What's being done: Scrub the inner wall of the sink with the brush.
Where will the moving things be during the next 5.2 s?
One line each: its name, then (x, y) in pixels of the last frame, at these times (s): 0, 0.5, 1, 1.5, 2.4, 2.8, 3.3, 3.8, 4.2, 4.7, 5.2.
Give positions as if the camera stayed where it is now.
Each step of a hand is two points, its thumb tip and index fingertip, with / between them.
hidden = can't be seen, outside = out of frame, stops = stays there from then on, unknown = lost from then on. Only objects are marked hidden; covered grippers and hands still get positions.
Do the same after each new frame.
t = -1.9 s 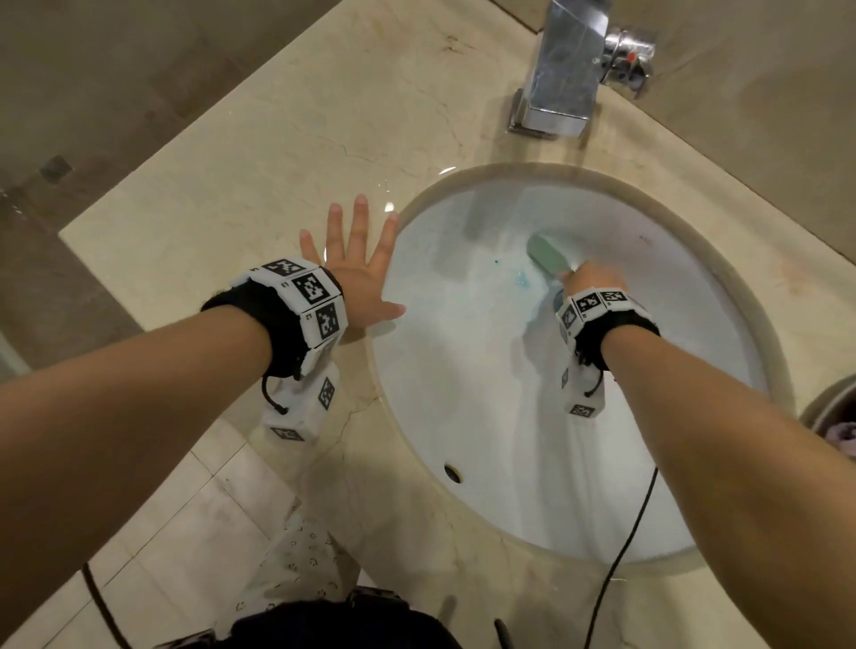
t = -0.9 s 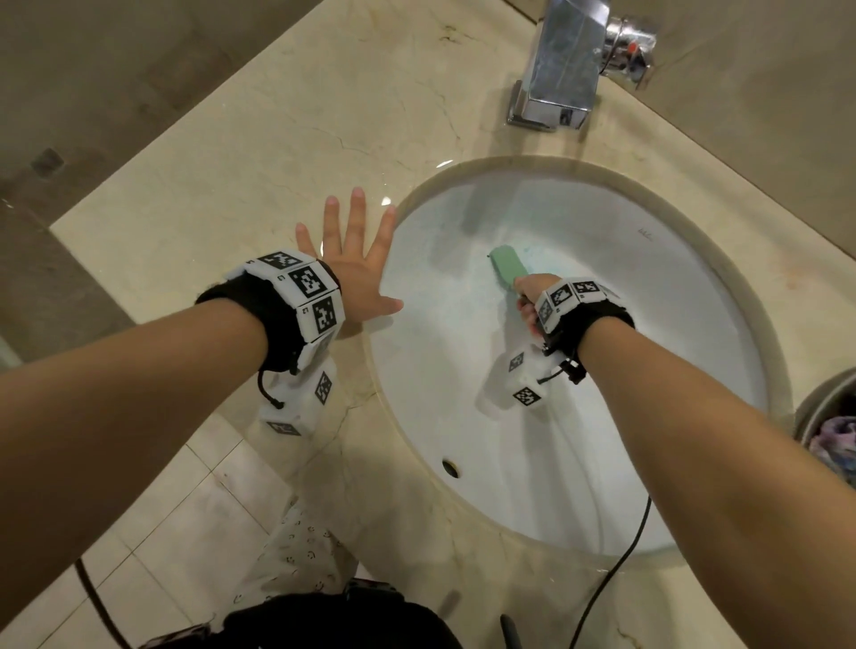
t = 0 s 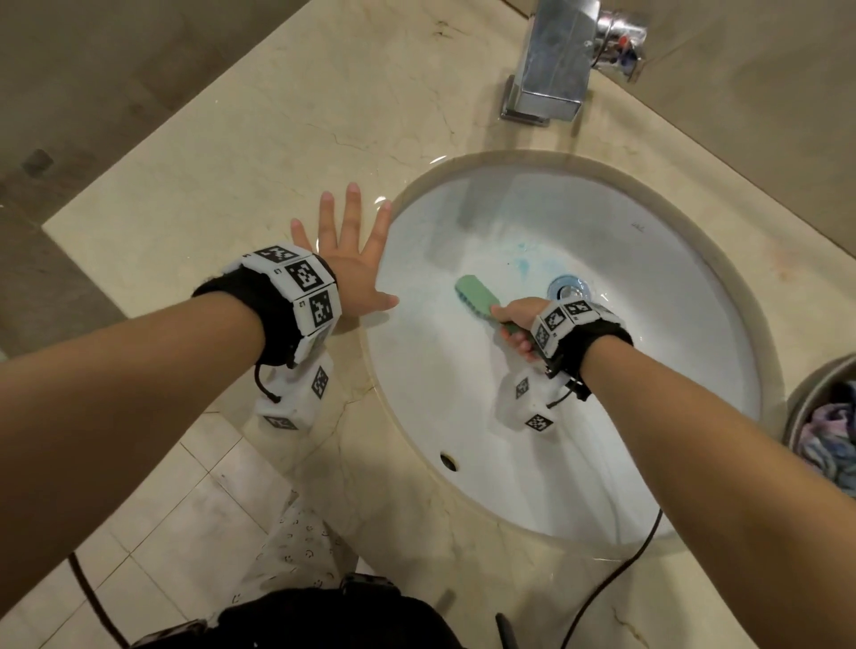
green scrub brush: (495, 312) (466, 305) (503, 310) (532, 318) (470, 328) (515, 313) (508, 330) (479, 342) (482, 320) (515, 324) (492, 356)
right hand: (494, 314)/(505, 333) (464, 303)/(474, 333) (499, 308)/(510, 337) (532, 313)/(548, 344) (468, 326)/(483, 356) (512, 308)/(525, 344) (500, 326)/(521, 354) (473, 338)/(494, 365) (477, 317)/(492, 344) (511, 317)/(529, 347) (486, 349)/(507, 380)

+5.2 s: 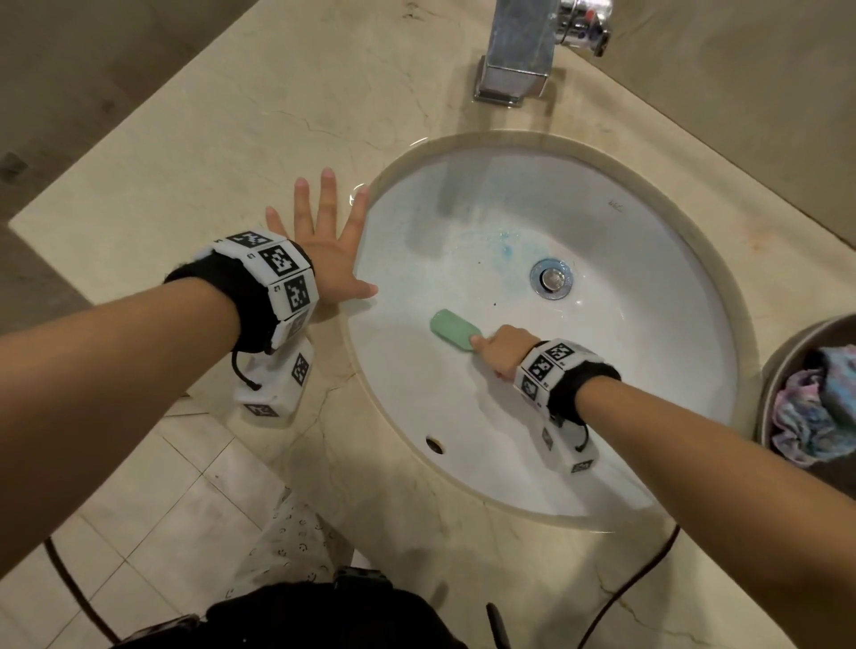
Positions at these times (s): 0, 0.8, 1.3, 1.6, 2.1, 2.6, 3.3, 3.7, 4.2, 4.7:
green scrub brush: (476, 341) (492, 302) (475, 276) (546, 208) (572, 242) (582, 240) (577, 255) (602, 230) (580, 227) (522, 190)
right hand: (471, 334)/(492, 364) (489, 296)/(508, 324) (475, 271)/(497, 297) (547, 205)/(565, 231) (581, 243)/(594, 261) (585, 243)/(601, 265) (578, 256)/(589, 283) (608, 231)/(614, 258) (586, 227)/(594, 257) (527, 189)/(539, 218)

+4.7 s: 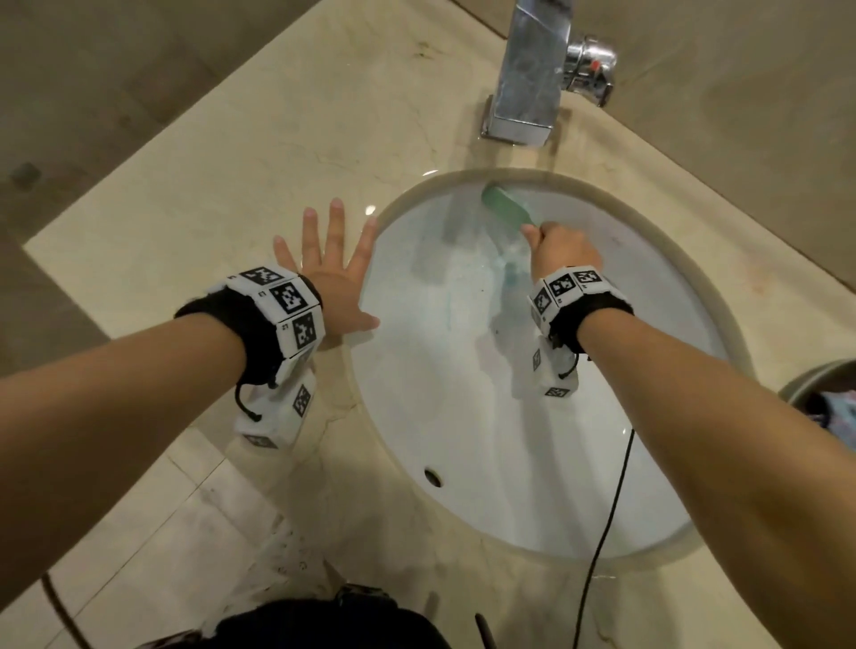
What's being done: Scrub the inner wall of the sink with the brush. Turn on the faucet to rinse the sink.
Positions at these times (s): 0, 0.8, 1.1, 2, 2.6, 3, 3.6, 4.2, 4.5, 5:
green scrub brush: (526, 222) (598, 258) (609, 275) (392, 183) (335, 160) (324, 157) stops
left hand: (381, 323)/(365, 216) (386, 325)/(369, 218) (384, 318)/(367, 217) (251, 188)/(237, 199) (210, 170)/(206, 188) (332, 175)/(319, 196) (359, 193)/(344, 211) (364, 204)/(348, 214) stops
right hand: (530, 222)/(542, 249) (596, 258)/(611, 297) (619, 271)/(628, 320) (394, 194)/(399, 204) (310, 156)/(343, 154) (505, 178)/(505, 200) (602, 86)/(604, 70) (615, 83)/(609, 73) stops

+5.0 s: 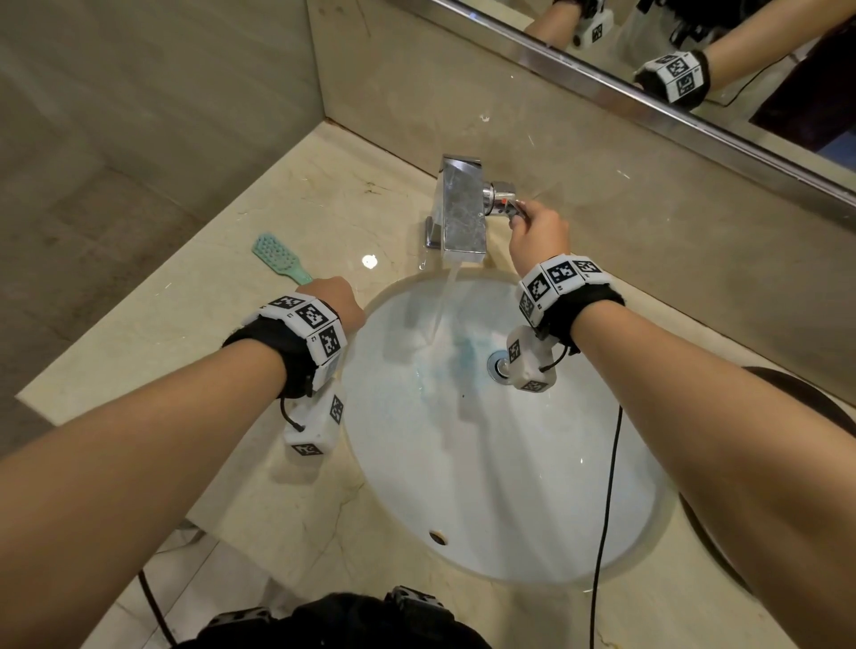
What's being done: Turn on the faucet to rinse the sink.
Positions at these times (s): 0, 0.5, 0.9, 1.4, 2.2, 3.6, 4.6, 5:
right hand: (519, 214)/(512, 206) (520, 214)/(513, 208) (521, 214)/(514, 204) (509, 231)/(508, 238) (481, 296)/(440, 311) (437, 276)/(403, 296) (453, 294)/(420, 300) (444, 289)/(409, 289)

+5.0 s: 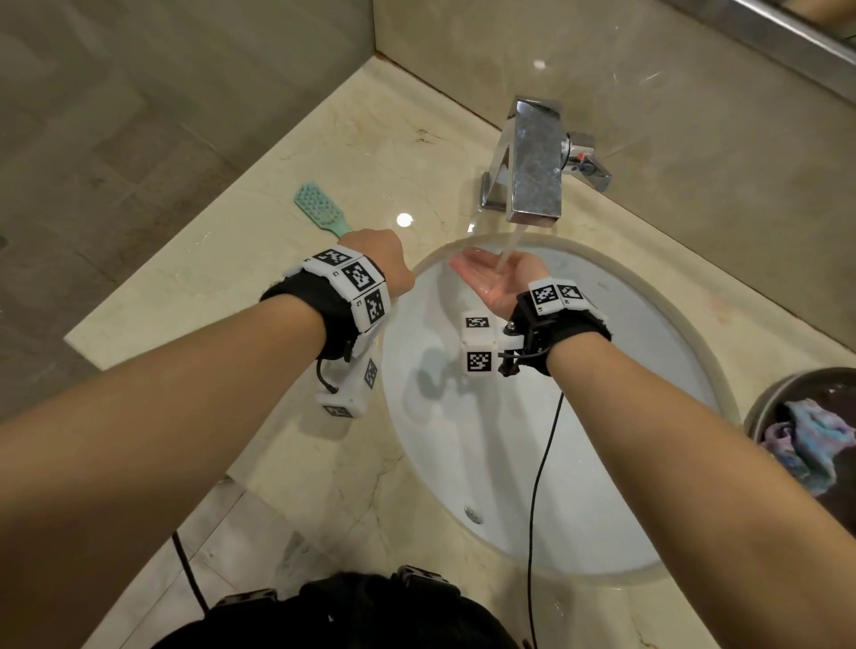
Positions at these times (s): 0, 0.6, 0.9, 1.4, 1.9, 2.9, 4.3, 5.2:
left hand: (390, 273)/(388, 275) (385, 274)/(378, 284) (380, 277)/(377, 285) (384, 278)/(376, 288) (377, 282)/(375, 289) (378, 283)/(376, 287) (418, 296)/(375, 295) (409, 269)/(420, 292)
right hand: (499, 256)/(460, 254) (491, 267)/(458, 272) (504, 254)/(472, 251) (469, 273)/(436, 283) (464, 278)/(431, 290) (450, 289)/(420, 303) (488, 292)/(452, 302) (503, 337)/(479, 363)

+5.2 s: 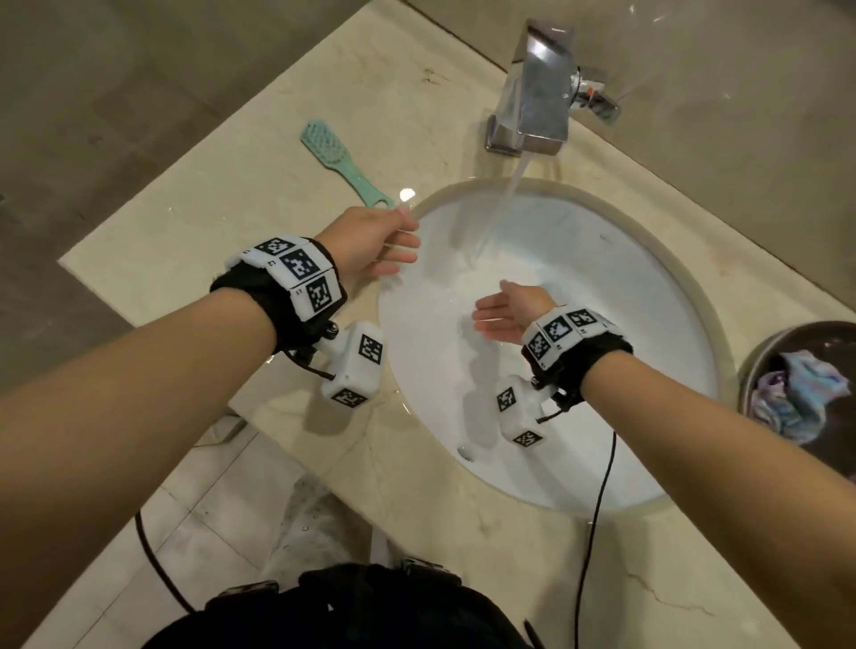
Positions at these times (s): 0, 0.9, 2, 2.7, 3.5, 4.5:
left hand: (408, 201)/(419, 227) (491, 182)/(514, 187) (500, 195)/(526, 191) (490, 206)/(515, 207) (430, 220)/(430, 238) (337, 209)/(358, 224)
right hand: (501, 285)/(476, 309) (636, 326)/(584, 327) (655, 340)/(603, 337) (662, 343)/(608, 340) (607, 311)/(553, 316) (514, 187)/(485, 175)

